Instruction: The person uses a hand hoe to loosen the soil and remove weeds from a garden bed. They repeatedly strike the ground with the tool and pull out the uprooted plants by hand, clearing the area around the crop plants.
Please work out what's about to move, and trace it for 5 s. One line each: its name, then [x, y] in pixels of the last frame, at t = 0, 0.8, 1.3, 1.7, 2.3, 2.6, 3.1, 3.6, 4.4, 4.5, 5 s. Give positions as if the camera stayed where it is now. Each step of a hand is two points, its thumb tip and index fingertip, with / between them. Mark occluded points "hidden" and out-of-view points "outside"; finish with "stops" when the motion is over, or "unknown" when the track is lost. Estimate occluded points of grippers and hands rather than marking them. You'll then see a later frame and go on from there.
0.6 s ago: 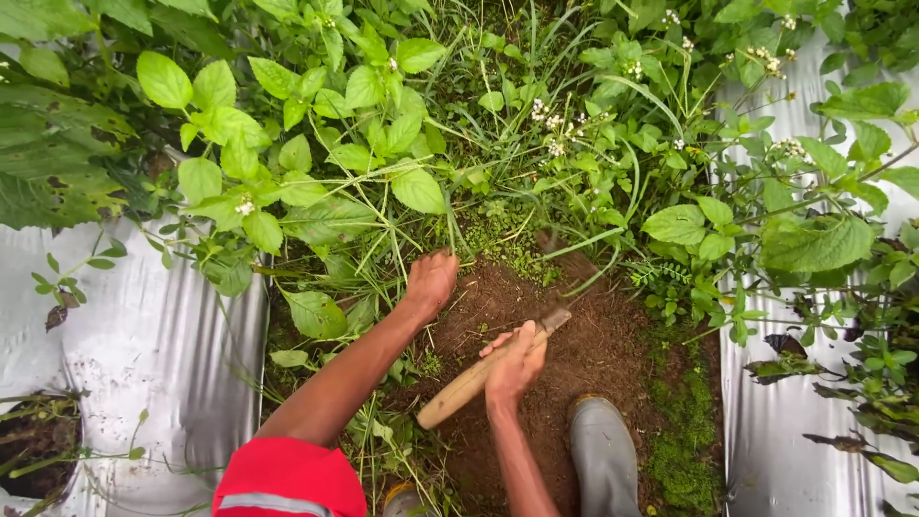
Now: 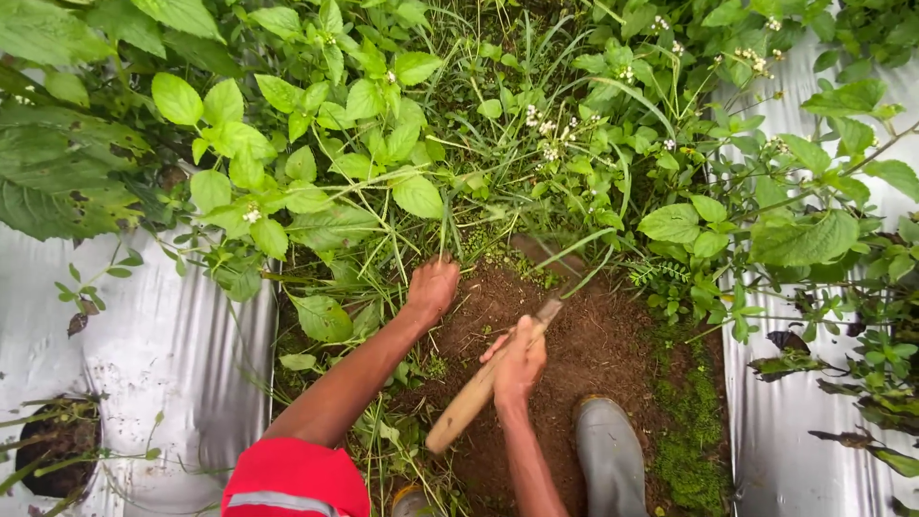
hand hoe with wooden handle: [517, 345] [504, 352] [514, 347] [499, 350] [516, 346] [505, 351] [492, 358] [485, 351] [477, 367] [475, 360] [468, 397]
bunch of grassy weeds: [442, 250] [441, 254] [450, 256] [447, 259] [439, 262] [438, 261] [433, 279] [416, 286] [367, 349] [363, 352] hidden
left hand: [448, 289]/[451, 289] [443, 289]/[447, 291] [445, 293]/[449, 297] [448, 290]/[452, 301] [448, 293]/[450, 303] [448, 299]/[442, 305] [444, 309]/[435, 303] [424, 312]/[429, 311] [403, 344]/[402, 349] [401, 352]/[400, 355] [395, 326]/[397, 315]
right hand: [530, 323]/[512, 333] [517, 328]/[499, 338] [533, 324]/[510, 331] [509, 329]/[489, 340] [530, 326]/[507, 334] [520, 324]/[500, 336] [505, 332]/[483, 345] [494, 329]/[474, 344] [489, 339]/[471, 358] [480, 327]/[467, 352] [474, 376]/[460, 397]

